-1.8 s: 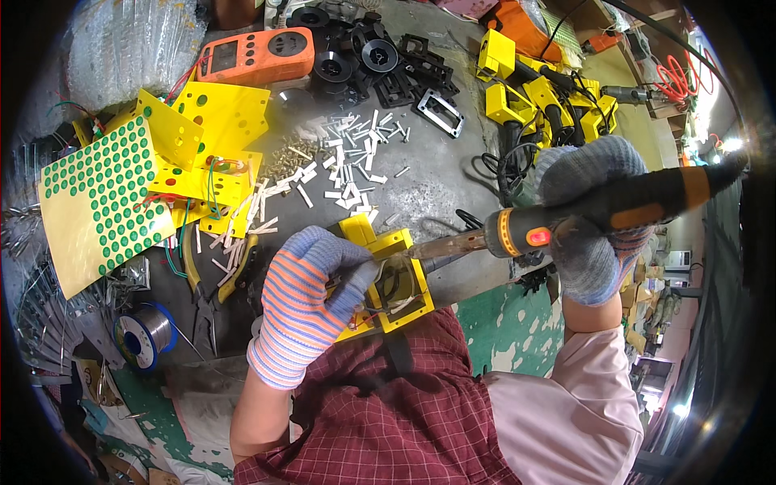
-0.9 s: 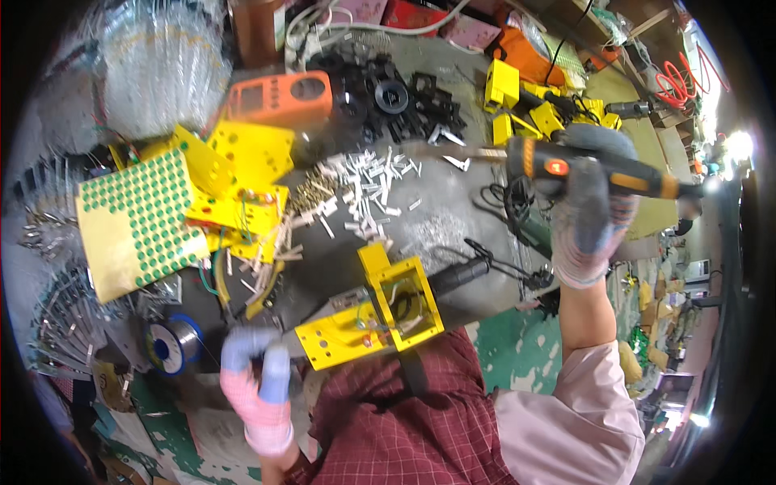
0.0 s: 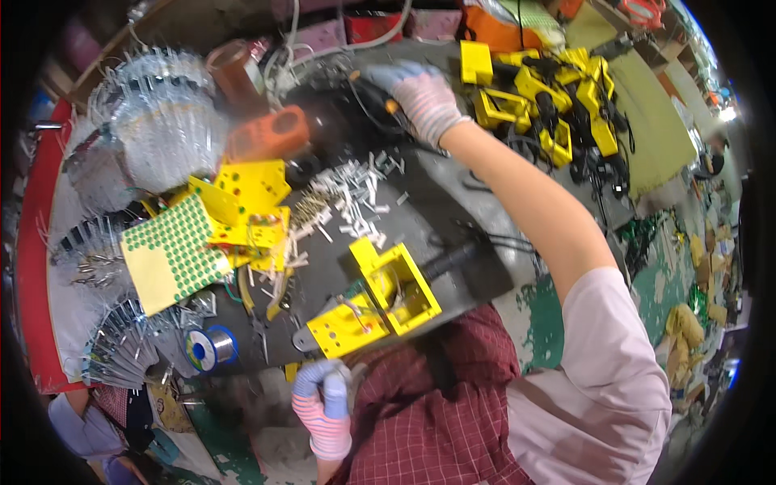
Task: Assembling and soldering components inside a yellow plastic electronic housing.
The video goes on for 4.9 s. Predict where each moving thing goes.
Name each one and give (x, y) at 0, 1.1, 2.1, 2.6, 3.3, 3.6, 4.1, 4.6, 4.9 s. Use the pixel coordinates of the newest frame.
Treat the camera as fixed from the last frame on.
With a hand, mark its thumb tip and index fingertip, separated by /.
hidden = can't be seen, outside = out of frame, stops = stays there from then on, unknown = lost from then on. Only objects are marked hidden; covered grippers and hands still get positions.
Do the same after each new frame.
yellow housing with black handle: (400, 291) (389, 285) (395, 276) stops
left hand: (336, 374)/(333, 367) (345, 286)/(338, 259) (406, 307)/(400, 291) (388, 303)/(386, 296) (399, 301)/(396, 290) stops
right hand: (390, 98)/(372, 74) (406, 320)/(413, 303) (430, 311)/(424, 287) (422, 298)/(418, 280) (421, 300)/(419, 285) (430, 302)/(429, 293) (437, 299)/(435, 287) (422, 301)/(422, 287) (417, 302)/(415, 277)

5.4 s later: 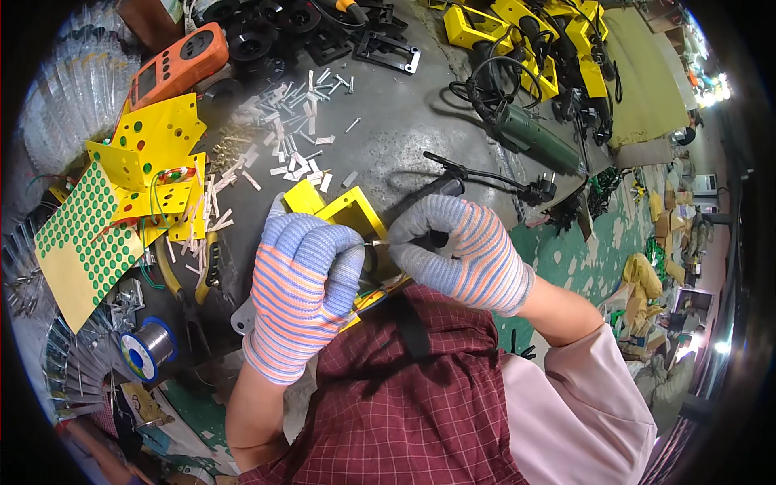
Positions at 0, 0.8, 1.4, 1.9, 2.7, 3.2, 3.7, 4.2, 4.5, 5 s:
yellow cover plate with indicator lights: (352, 318) (352, 318) (352, 318) (352, 318) (308, 294) (300, 259) (294, 268) (288, 277) stops
left hand: (352, 254)/(348, 242) (354, 255)/(349, 238) (344, 261)/(362, 248) (282, 302)/(249, 273) (328, 313)/(292, 277) (321, 284)/(287, 246) (172, 382)/(162, 380) (118, 377)/(102, 363) (146, 454)/(110, 430) (352, 350)/(356, 326)
right hand: (403, 258)/(401, 242) (388, 259)/(386, 244) (378, 276)/(380, 264) (415, 250)/(407, 226) (415, 223)/(394, 197) (422, 201)/(404, 173) (211, 364)/(176, 355) (97, 371)/(92, 352) (122, 425)/(114, 394) (501, 297)/(466, 291)

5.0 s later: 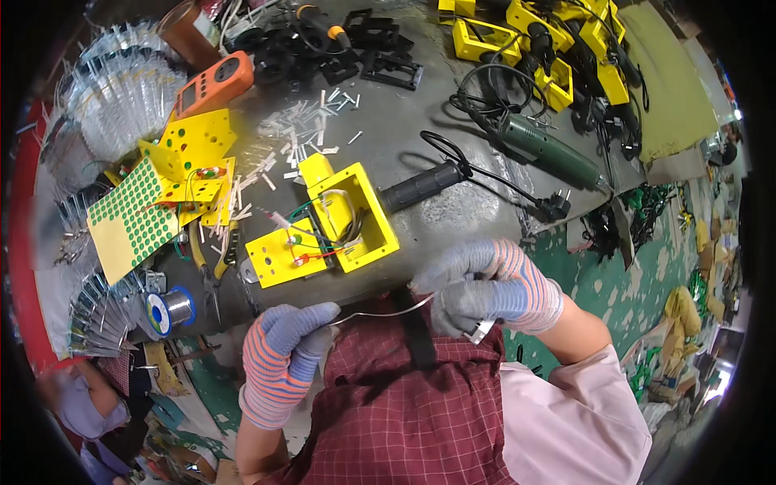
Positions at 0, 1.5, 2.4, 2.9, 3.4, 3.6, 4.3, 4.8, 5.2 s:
yellow cover plate with indicator lights: (285, 253) (297, 249) (290, 243) (278, 227) (276, 214) stops
small metal thermostat with wire lead: (480, 329) (499, 290) (459, 298) (486, 265) (507, 229) (529, 249) (523, 276) (495, 253) (473, 234)
left hand: (327, 332)/(329, 308) (312, 262)/(282, 244) (291, 265)/(275, 230) (267, 260)/(268, 227) (295, 277)/(288, 256) (348, 281)/(342, 259) (309, 285)/(298, 272) (322, 284)/(277, 267) (323, 282)/(279, 266)
right hand: (454, 299)/(418, 287) (472, 244)/(446, 242) (457, 241)/(432, 229) (451, 200)/(418, 201) (476, 200)/(455, 201) (515, 217)/(491, 213) (510, 235)/(490, 237) (471, 216)/(459, 217) (423, 196)/(413, 202)

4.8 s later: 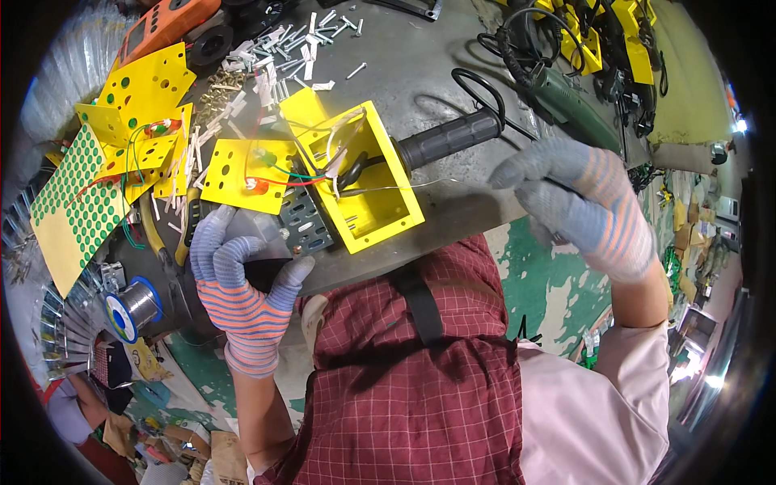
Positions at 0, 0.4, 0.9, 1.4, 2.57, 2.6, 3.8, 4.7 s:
yellow housing with black handle: (359, 177) (362, 175) (363, 173) (364, 173) (374, 175) (373, 170) (404, 178) (404, 189)
small metal thermostat with wire lead: (545, 233) (521, 208) (504, 197) (507, 197) hidden hidden (470, 207) (422, 207)
left hand: (311, 260)/(254, 243) (313, 257)/(256, 242) (313, 257)/(257, 243) (313, 256)/(256, 242) (311, 247)/(269, 218) (313, 246)/(273, 218) (416, 254)/(394, 232) (396, 262)/(389, 231)
right hand: (525, 186)/(503, 183) (461, 152)/(440, 157) (440, 143)/(416, 152) (442, 148)/(420, 153) (428, 209)/(424, 196) (429, 205)/(427, 193) (482, 244)/(487, 182) (445, 242)/(413, 188)

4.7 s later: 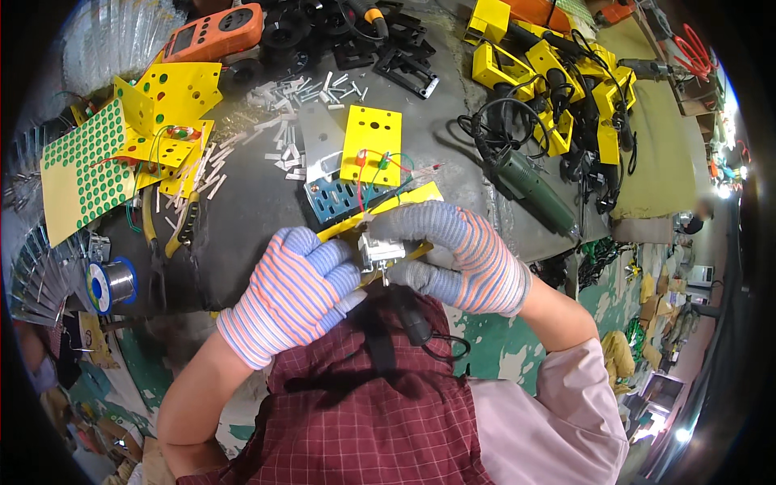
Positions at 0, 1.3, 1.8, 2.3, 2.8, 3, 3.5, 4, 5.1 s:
yellow housing with black handle: (370, 238) (374, 234) (379, 230) (390, 226) (374, 241) stops
small metal thermostat with wire lead: (381, 252) (376, 256) (395, 245) (395, 245) (393, 247) (399, 257) (388, 257) hidden (406, 251)
left hand: (354, 297)/(352, 270) (357, 292)/(356, 267) (387, 290)/(363, 250) (362, 241)/(365, 224) (353, 241)/(352, 232) (355, 237)/(354, 228) (352, 235)/(351, 216) (358, 233)/(357, 211) (298, 340)/(287, 329)
right hand: (395, 282)/(377, 236) (394, 282)/(387, 244) (418, 263)/(430, 234) (420, 247)/(429, 228) (422, 241)/(415, 218) (419, 256)/(411, 235) (391, 240)/(398, 210) (394, 236)/(396, 211) (474, 264)/(468, 232)

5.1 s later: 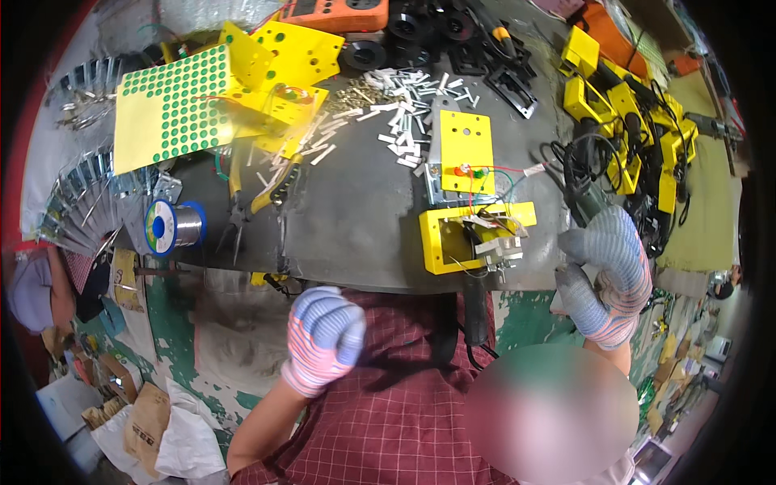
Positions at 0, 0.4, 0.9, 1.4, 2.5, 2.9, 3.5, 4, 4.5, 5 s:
black and orange soldering iron: (490, 22) (490, 22) (490, 22) (490, 22) (590, 190) stops
strand of solder wire: hidden hidden (276, 308) (377, 275) (445, 241) (456, 239) (463, 242) (470, 244) (476, 242) (300, 266)
left hand: (363, 322)/(359, 310) (314, 307)/(313, 299) (373, 370)/(363, 347) (360, 296)/(358, 277) (404, 246)/(414, 237) (415, 245)/(424, 236) (424, 250)/(431, 238) (431, 252)/(437, 240) (438, 251)/(445, 239) (399, 222)/(407, 207)
right hand: (556, 272)/(562, 241) (483, 366)/(478, 346) (415, 380)/(403, 347) (546, 87)/(539, 59) (593, 176)/(572, 177) (588, 176)/(566, 176) (590, 175)/(568, 174) (591, 176)/(568, 176) stops

